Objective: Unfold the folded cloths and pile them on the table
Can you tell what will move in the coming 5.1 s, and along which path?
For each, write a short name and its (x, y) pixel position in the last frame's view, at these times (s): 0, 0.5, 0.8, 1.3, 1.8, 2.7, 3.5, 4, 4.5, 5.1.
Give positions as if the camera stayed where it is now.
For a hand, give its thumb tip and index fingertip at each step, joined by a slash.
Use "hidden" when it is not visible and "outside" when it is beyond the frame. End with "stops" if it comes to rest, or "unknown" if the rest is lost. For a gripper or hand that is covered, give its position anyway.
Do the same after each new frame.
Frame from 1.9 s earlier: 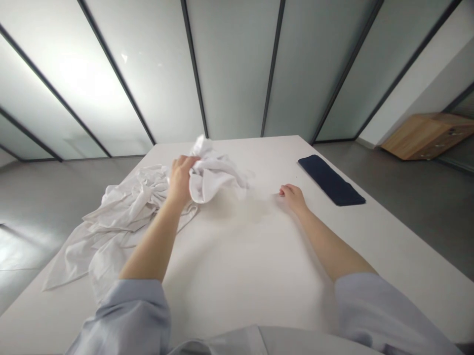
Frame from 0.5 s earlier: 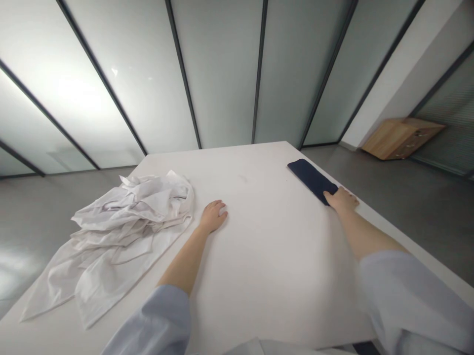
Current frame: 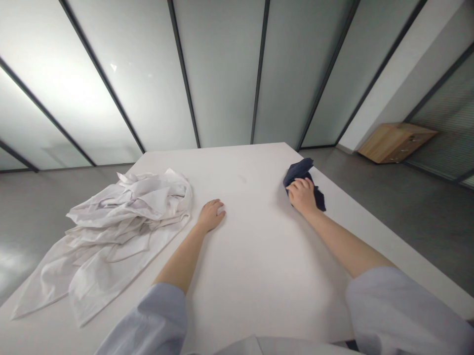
navy blue cloth: (304, 183) (262, 200) (263, 199) (259, 200) (246, 197) (247, 199) (248, 203) (248, 208) (247, 203) (248, 203)
left hand: (223, 212)/(224, 206) (240, 224)/(236, 204) (245, 225)/(248, 212) (249, 222)/(245, 223) (192, 198)/(194, 196) (230, 207)/(218, 200) (231, 211)/(220, 195) (235, 223)/(237, 215) (233, 216)/(226, 208) (237, 220)/(231, 197)
right hand: (289, 192)/(284, 192) (244, 203)/(241, 198) (255, 199)/(254, 200) (286, 188)/(282, 190) (259, 203)/(258, 197) (264, 206)/(272, 199) (255, 186)/(253, 188) (254, 188)/(247, 191) (253, 189)/(253, 190) unknown

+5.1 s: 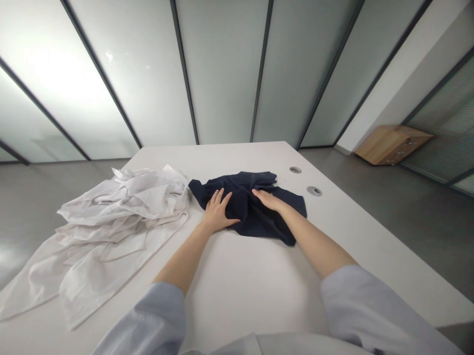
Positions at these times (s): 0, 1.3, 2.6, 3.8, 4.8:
navy blue cloth: (248, 202) (131, 185) (124, 198) stops
left hand: (236, 219)/(231, 195) (131, 198)/(113, 183) (223, 210)/(218, 197) unknown

